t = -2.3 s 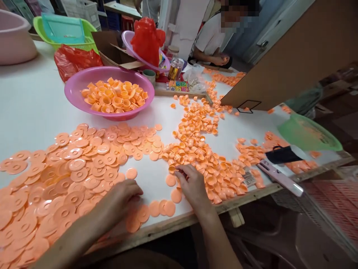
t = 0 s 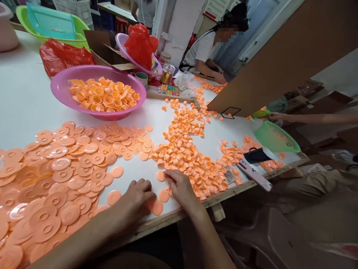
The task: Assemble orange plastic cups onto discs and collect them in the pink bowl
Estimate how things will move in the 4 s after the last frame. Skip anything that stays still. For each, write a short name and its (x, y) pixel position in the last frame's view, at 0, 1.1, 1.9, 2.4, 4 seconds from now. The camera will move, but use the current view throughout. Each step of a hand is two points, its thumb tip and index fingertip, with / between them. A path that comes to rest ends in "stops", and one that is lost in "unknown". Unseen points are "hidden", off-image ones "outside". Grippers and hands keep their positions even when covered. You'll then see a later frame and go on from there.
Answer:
small orange plastic disc: (151, 203) (143, 177) (142, 177) (139, 177) hidden
left hand: (146, 200)/(151, 201) (139, 181)/(140, 176) (141, 174)/(141, 178) (137, 171)/(139, 173) (84, 81)/(68, 72)
right hand: (171, 177)/(164, 174) (149, 174)/(149, 176) (147, 175)/(147, 178) (145, 175)/(145, 178) (136, 156)/(130, 150)

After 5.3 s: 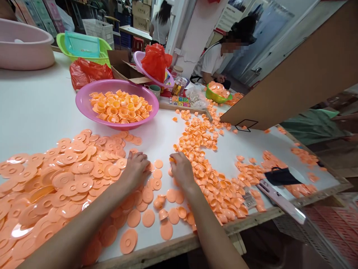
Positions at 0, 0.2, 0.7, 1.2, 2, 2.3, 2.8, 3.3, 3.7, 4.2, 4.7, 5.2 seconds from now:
small orange plastic cup: (171, 159) (169, 161) (148, 166) (146, 166) hidden hidden hidden hidden hidden hidden hidden hidden
small orange plastic cup: hidden hidden hidden hidden hidden (173, 172) (173, 178) (167, 183) (166, 182) (164, 183) (164, 180) hidden
small orange plastic disc: hidden hidden hidden hidden (157, 183) (158, 181) (165, 186) (164, 185) (164, 185) (163, 186) hidden hidden
left hand: (149, 168)/(150, 168) (146, 171)/(146, 166) (142, 167)/(145, 164) (143, 165)/(144, 171) (154, 183)/(158, 182) (154, 183)/(159, 171) (160, 187)/(162, 184) (161, 187)/(164, 183) (161, 183)/(163, 187) (160, 184)/(161, 188) (160, 182)/(160, 185) (131, 109)/(125, 108)
right hand: (174, 160)/(169, 158) (170, 158)/(166, 157) (151, 165)/(149, 167) (150, 164)/(148, 166) (173, 171)/(171, 167) (173, 174)/(171, 170) (175, 177)/(171, 177) (169, 182)/(170, 185) (169, 182)/(169, 186) (170, 182)/(167, 185) (168, 181)/(167, 184) (167, 193)/(164, 194)

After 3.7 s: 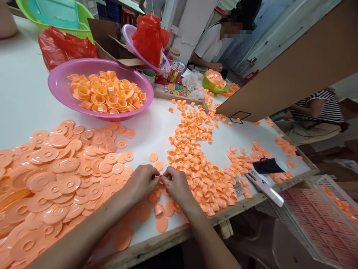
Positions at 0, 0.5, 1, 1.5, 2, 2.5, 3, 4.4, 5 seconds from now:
small orange plastic cup: hidden hidden hidden hidden (164, 190) (152, 159) (144, 163) hidden hidden
left hand: (157, 178)/(159, 182) (155, 180)/(156, 184) (155, 177)/(156, 181) (120, 97)/(113, 96) (144, 197)/(148, 192) (142, 166)/(142, 163) (133, 163)/(134, 159) (112, 95)/(109, 92) (146, 157)/(150, 155)
right hand: (165, 177)/(165, 181) (165, 177)/(162, 180) (163, 176)/(163, 179) (163, 189)/(160, 190) (167, 187)/(165, 185) (152, 161)/(152, 163) (149, 161)/(147, 164) (174, 163)/(167, 158) (166, 157)/(163, 154)

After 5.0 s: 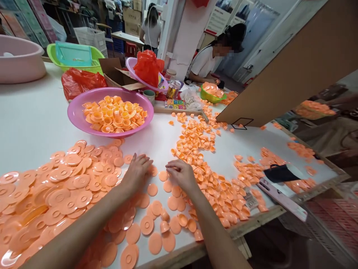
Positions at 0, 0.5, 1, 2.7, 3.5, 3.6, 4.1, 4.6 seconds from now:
small orange plastic cup: (169, 169) (160, 166) (155, 169) (153, 168) (147, 172) (148, 172) (153, 174) (149, 180)
right hand: (168, 170)/(165, 167) (161, 164)/(158, 163) (156, 168)/(157, 169) (152, 175)/(154, 169) (152, 173)/(147, 168) (152, 173)/(147, 165) (159, 174)/(154, 168) (155, 181)/(151, 173)

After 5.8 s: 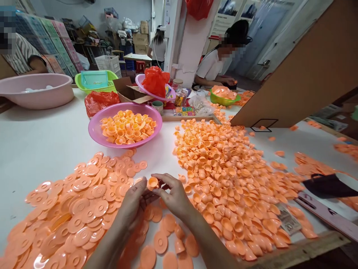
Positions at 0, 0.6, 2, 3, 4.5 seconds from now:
small orange plastic cup: hidden hidden (179, 168) (157, 180) hidden
left hand: (148, 179)/(154, 183) (140, 132)/(131, 119) (158, 182)/(157, 178) (154, 179)/(158, 177) (142, 182)/(145, 185)
right hand: (155, 189)/(150, 176) (165, 184)/(159, 174) (177, 170)/(178, 167) (159, 178)/(161, 180) (188, 180)/(185, 181)

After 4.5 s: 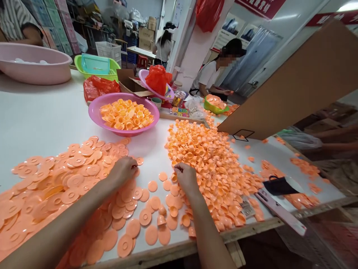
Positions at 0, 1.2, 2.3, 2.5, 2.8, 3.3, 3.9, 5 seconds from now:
small orange plastic cup: hidden (175, 165) (152, 167) (151, 169) (153, 168) (154, 170) (154, 170) hidden
left hand: (135, 166)/(137, 169) (150, 175)/(150, 171) (150, 169)/(151, 171) (150, 167)/(150, 171) (149, 163)/(152, 166) (154, 172)/(154, 167) (152, 171)/(156, 166) (139, 179)/(143, 175)
right hand: (176, 168)/(173, 170) (177, 163)/(173, 165) (156, 167)/(152, 169) (155, 168)/(152, 170) (155, 166)/(156, 167) (157, 172)/(155, 169) (154, 169)/(154, 167) (174, 181)/(169, 182)

